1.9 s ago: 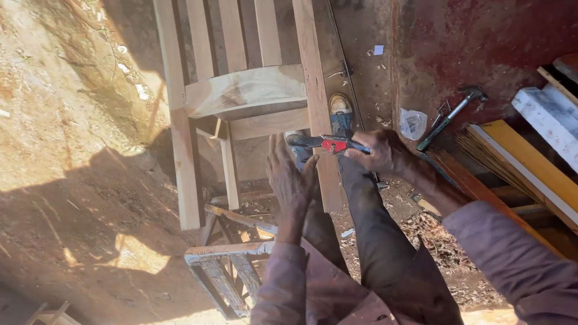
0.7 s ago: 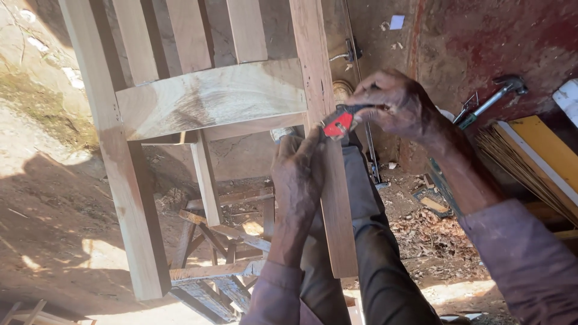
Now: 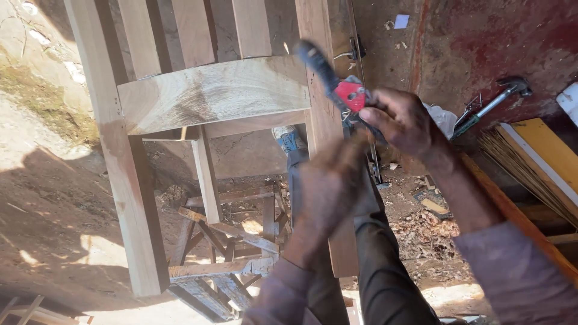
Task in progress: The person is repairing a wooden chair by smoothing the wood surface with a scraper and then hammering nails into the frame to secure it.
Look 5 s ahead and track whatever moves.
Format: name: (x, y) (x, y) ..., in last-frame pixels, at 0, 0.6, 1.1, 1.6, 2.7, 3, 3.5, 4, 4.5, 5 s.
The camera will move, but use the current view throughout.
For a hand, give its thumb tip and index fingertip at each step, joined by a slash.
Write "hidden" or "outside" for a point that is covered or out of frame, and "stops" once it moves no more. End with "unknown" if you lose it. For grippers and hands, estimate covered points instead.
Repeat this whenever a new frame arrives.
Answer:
red and black spokeshave scraper: (350, 94) (316, 97) (327, 105) (322, 117) (344, 93) (335, 14) (354, 230) (327, 40) (361, 307) (298, 119)
left hand: (357, 146)/(362, 130) (305, 127)/(294, 127) (308, 128)/(299, 147) (308, 135)/(303, 159) (336, 76)/(307, 86) (321, 29)/(307, 26) (341, 215)/(318, 223) unknown
right hand: (364, 109)/(365, 117) (316, 78)/(337, 54) (337, 40)/(352, 62) (323, 46)/(342, 68) (357, 104)/(354, 101) (339, 27)/(363, 41) (358, 231)/(356, 222) (346, 96)/(349, 113) (364, 303)/(369, 304) (311, 116)/(324, 111)

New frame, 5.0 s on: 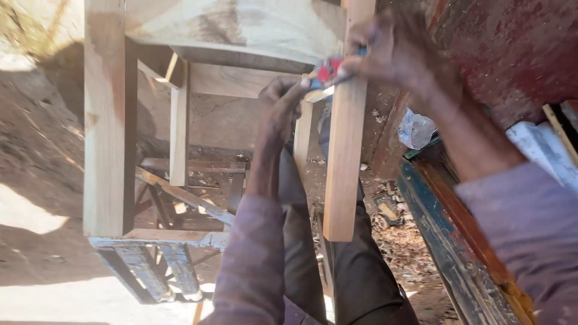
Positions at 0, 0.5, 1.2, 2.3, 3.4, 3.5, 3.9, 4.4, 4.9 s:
red and black spokeshave scraper: (331, 70) (328, 238) (321, 218) (183, 264) (124, 253) (122, 253) (114, 148) (102, 231) (96, 77)
unfinished wooden chair frame: (235, 23) (235, 23) (235, 23) (235, 23) (235, 23) (235, 23) (235, 23) (295, 45) (245, 28)
left hand: (308, 83)/(302, 90) (310, 224)/(306, 218) (299, 210)/(298, 210) (175, 273)/(187, 281) (80, 272)/(67, 258) (76, 270)/(66, 254) (70, 166)/(61, 139) (47, 186)/(111, 185) (44, 183)/(88, 192)
right hand: (345, 70)/(361, 68) (336, 243)/(357, 245) (334, 226)/(348, 225) (193, 305)/(201, 301) (160, 245)/(149, 224) (156, 244)/(147, 223) (135, 150)/(137, 129) (116, 235)/(112, 213) (104, 98)/(110, 83)

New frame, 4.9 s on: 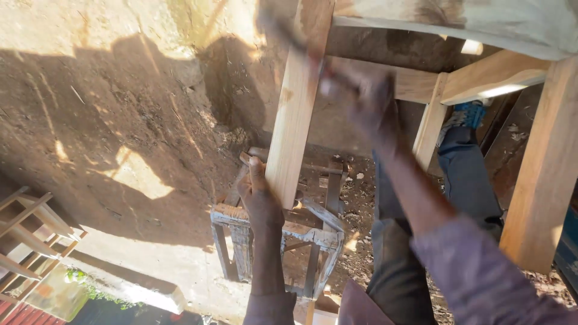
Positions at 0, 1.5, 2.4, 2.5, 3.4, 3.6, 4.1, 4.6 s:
red and black spokeshave scraper: (316, 61) (250, 167) outside (273, 32) outside (277, 82) outside (341, 40)
unfinished wooden chair frame: (452, 16) outside (308, 55) (317, 64) (334, 12) (314, 3) (329, 1) outside
left hand: (251, 157)/(274, 171) (227, 171)/(267, 157) (244, 187)/(275, 171) (244, 186)/(277, 171) (249, 185)/(290, 168) (251, 193)/(260, 172) (266, 194)/(255, 175) (248, 172)/(283, 168)
right hand: (320, 82)/(323, 68) (265, 185)/(268, 167) outside (284, 27)/(295, 39) outside (295, 66)/(280, 80) outside (372, 38)/(365, 63)

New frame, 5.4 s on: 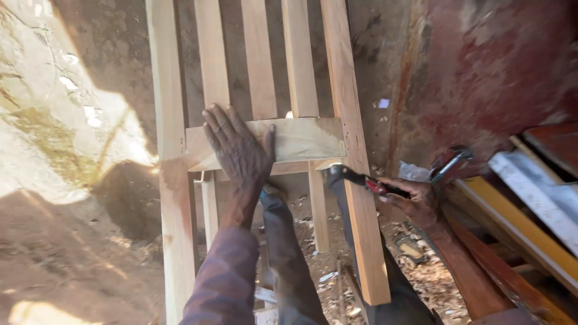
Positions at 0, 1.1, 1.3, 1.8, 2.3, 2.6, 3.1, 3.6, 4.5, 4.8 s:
red and black spokeshave scraper: (375, 186) (361, 96) (359, 103) outside (376, 192) (356, 82) (382, 176) (371, 177) (372, 176) (369, 164)
unfinished wooden chair frame: (266, 142) (282, 139) (282, 140) (283, 140) (278, 144) (279, 143) (276, 146) (271, 144) stops
left hand: (272, 131)/(228, 111) (292, 114)/(250, 89) (293, 112)/(252, 85) (291, 112)/(253, 84) (288, 119)/(249, 92) (290, 121)/(252, 92) (291, 136)/(258, 115) (361, 195)/(355, 176) (361, 190)/(359, 182) (364, 179)/(360, 168)
right hand: (379, 197)/(379, 178) (376, 92)/(357, 87) (368, 103)/(362, 95) outside (381, 196)/(372, 183) (364, 101)/(361, 95) (399, 185)/(393, 172) (387, 172)/(381, 161) (382, 171)/(376, 161) (379, 160)/(377, 152)

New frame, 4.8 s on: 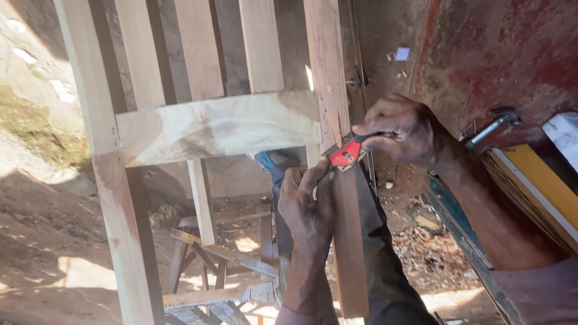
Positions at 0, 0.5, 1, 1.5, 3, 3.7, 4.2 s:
red and black spokeshave scraper: (346, 153) (353, 192) (411, 199) (423, 175) (480, 65) stops
unfinished wooden chair frame: (219, 127) (219, 127) (216, 128) (212, 129) (228, 132) (240, 129) (216, 131)
small metal nail: hidden hidden hidden hidden hidden (440, 129) (370, 141)
left hand: (334, 176)/(329, 162) (332, 158)/(317, 162) (332, 143)/(320, 168) (321, 142)/(319, 160) (338, 145)/(324, 167) (338, 144)/(336, 166) (325, 147)/(319, 163)
right hand: (363, 146)/(362, 135) (372, 201)/(381, 206) (415, 220)/(430, 233) (416, 193)/(416, 212) (448, 138)/(449, 139) (441, 130)/(444, 129) (375, 145)/(371, 140)

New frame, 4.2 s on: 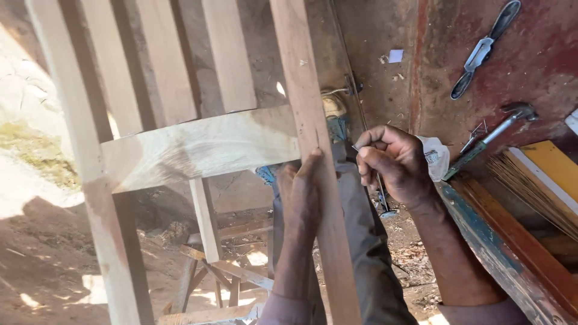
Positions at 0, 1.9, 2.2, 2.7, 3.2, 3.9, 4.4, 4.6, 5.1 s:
unfinished wooden chair frame: (201, 147) (215, 139) (202, 146) (189, 148) (187, 147) (184, 149) (189, 145) (191, 146) (193, 143)
claw hammer with green grip: (492, 135) (473, 198) (478, 173) (371, 168) (376, 171) (379, 172) (387, 168) (388, 169) (373, 172)
small metal nail: (355, 148) (315, 133) (308, 136) (307, 131) (309, 129) (311, 136) stops
left hand: (310, 157)/(308, 173) (312, 133)/(316, 131) (304, 134)/(309, 135) (308, 136)/(308, 138) (307, 134)/(308, 134) (300, 149)/(297, 133) (313, 148)/(311, 175) (313, 147)/(312, 172) (309, 141)/(312, 167)
right hand: (362, 152)/(358, 147) (480, 180)/(478, 184) (444, 198)/(448, 203) (383, 210)/(384, 234) (382, 212)/(386, 236) (387, 214)/(389, 236) (388, 211)/(383, 225) (386, 213)/(381, 225) (372, 211)/(378, 242)

